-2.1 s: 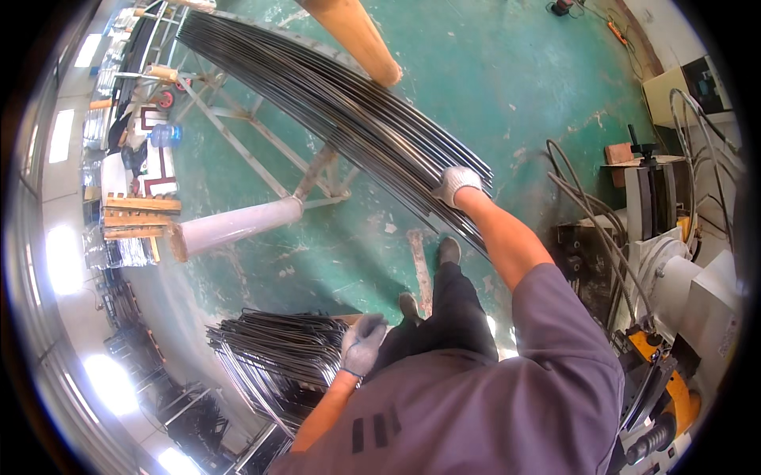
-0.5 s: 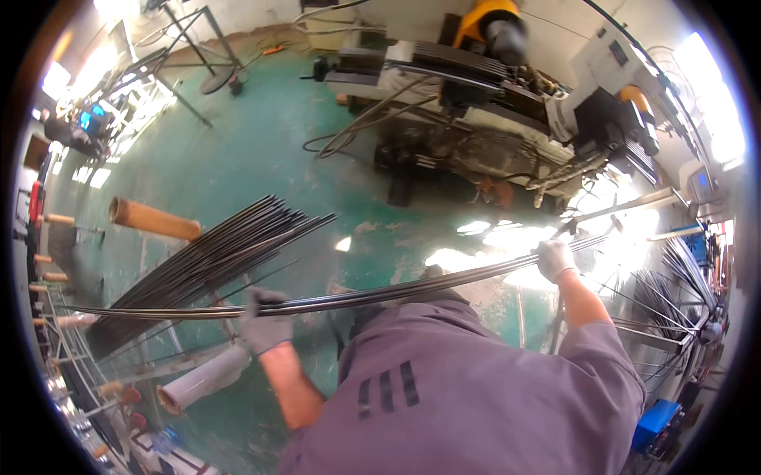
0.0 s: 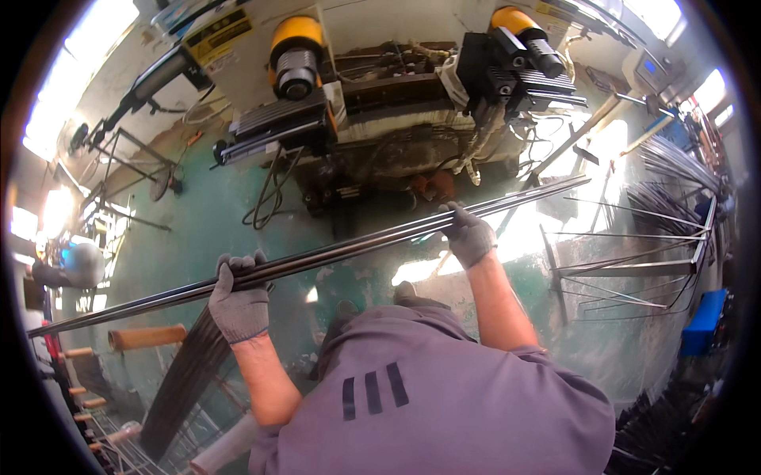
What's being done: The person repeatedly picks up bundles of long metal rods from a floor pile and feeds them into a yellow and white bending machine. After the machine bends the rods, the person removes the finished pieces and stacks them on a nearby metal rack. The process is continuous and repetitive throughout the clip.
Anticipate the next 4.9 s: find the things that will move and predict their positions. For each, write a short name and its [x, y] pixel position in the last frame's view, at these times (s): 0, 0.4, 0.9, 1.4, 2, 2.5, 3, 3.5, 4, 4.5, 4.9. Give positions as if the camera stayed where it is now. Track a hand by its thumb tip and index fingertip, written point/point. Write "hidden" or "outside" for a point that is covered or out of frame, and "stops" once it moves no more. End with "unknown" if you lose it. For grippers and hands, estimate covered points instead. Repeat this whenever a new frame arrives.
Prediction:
bundle of long metal rods: [353, 247] [363, 172] [358, 104] [385, 88] [374, 95] [368, 100] [390, 94] [396, 92] [407, 98] stops
left hand: [216, 272]/[218, 262] [188, 208]/[193, 197] [174, 172]/[185, 163] [202, 155]/[211, 149] [200, 160]/[208, 155] [201, 156]/[208, 151] [205, 168]/[208, 166] [192, 162]/[208, 157] [220, 231]/[225, 222] [296, 237]/[294, 239] [358, 206]/[359, 206]
right hand: [463, 210]/[459, 202] [512, 146]/[503, 147] [481, 85]/[472, 88] [470, 78]/[466, 86] [493, 80]/[489, 85] [458, 89]/[456, 90] [486, 86]/[484, 89] [470, 89]/[469, 99] [502, 113]/[491, 126] [457, 197]/[460, 218] [472, 203]/[469, 215]

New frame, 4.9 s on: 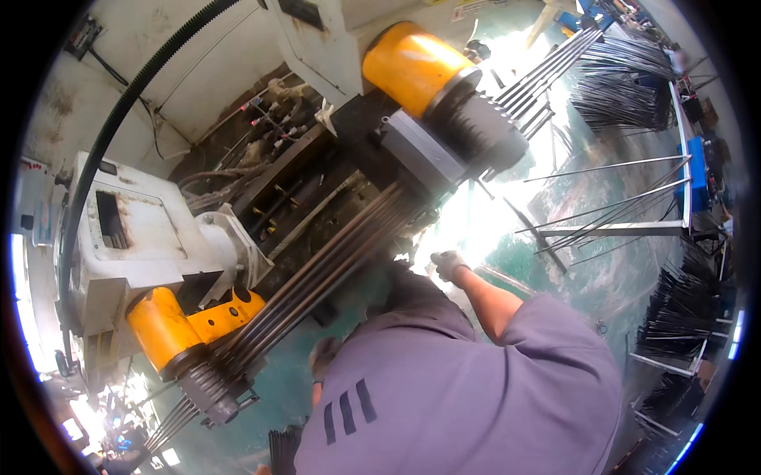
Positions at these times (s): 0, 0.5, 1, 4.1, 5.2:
bundle of long metal rods: [321, 271] [321, 271] [284, 267] [271, 251] [284, 270]
left hand: [332, 344]/[333, 340] [311, 362]/[312, 360] [220, 382]/[208, 379] unknown
right hand: [432, 257]/[435, 267] [398, 257]/[395, 256] [356, 166]/[343, 170] [335, 173]/[328, 178] [348, 190]/[342, 196]

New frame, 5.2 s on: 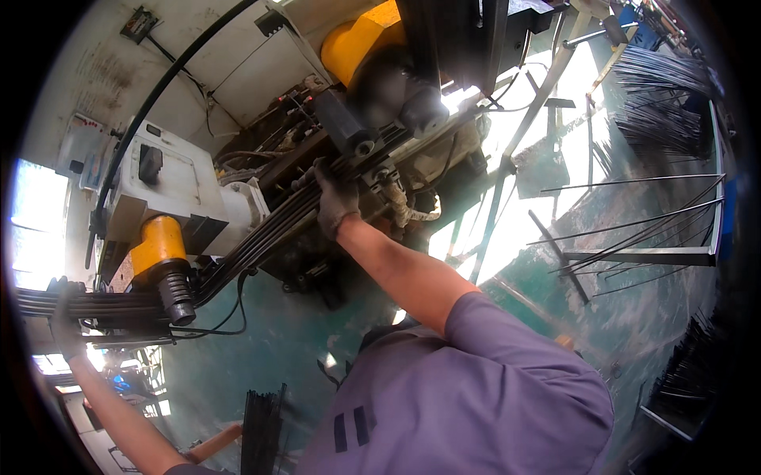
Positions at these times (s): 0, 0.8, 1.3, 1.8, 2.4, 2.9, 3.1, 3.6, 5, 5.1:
bundle of long metal rods: [274, 229] [290, 238] [353, 253] [630, 273] [724, 230] [635, 225] stops
left hand: [62, 293]/[64, 279] [64, 350]/[54, 336] [154, 448]/[139, 436] [385, 347]/[392, 348] [548, 299]/[537, 292] [541, 346]/[534, 342] [492, 380]/[485, 375] [420, 440]/[418, 437] [313, 456]/[316, 453] [311, 455]/[314, 451]
right hand: [320, 162]/[316, 168] [318, 257]/[312, 260] [432, 204]/[425, 215] [675, 252]/[669, 255] [697, 217]/[699, 222] [623, 258]/[627, 256] [559, 282]/[560, 280] [453, 279]/[459, 275] [282, 410]/[280, 400] [281, 411]/[279, 400]

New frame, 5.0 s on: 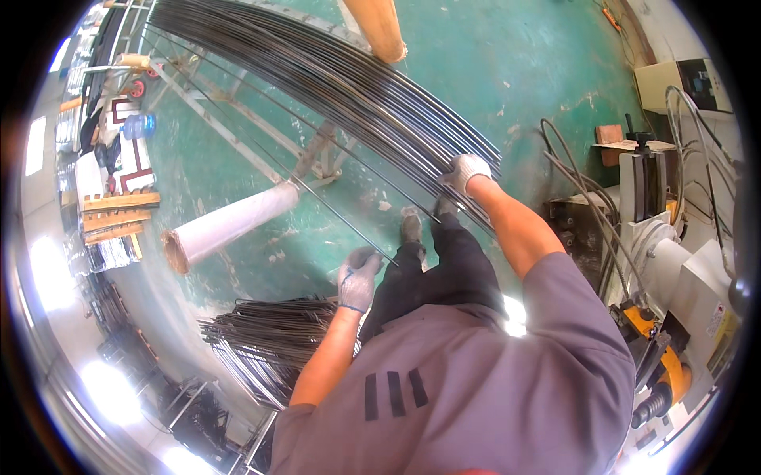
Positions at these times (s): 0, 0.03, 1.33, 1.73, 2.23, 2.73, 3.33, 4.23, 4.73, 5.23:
bundle of long metal rods: [345, 101] [344, 99] [438, 304] [524, 379] [587, 387] [619, 370] stops
left hand: [373, 259]/[372, 251] [376, 257]/[376, 249] [390, 222]/[391, 229] [536, 304]/[550, 298] [674, 247]/[677, 246] [677, 194]/[677, 212] [674, 213]/[671, 223] [669, 215]/[668, 219] [667, 225]/[666, 227] [669, 228]/[669, 228]
right hand: [442, 180]/[455, 173] [442, 180]/[455, 173] [504, 370]/[504, 374] [529, 412]/[534, 410] [550, 439]/[554, 431] [596, 418]/[595, 413] [606, 406]/[601, 401] [613, 402]/[610, 395] [605, 400]/[606, 397] [600, 396]/[604, 391]

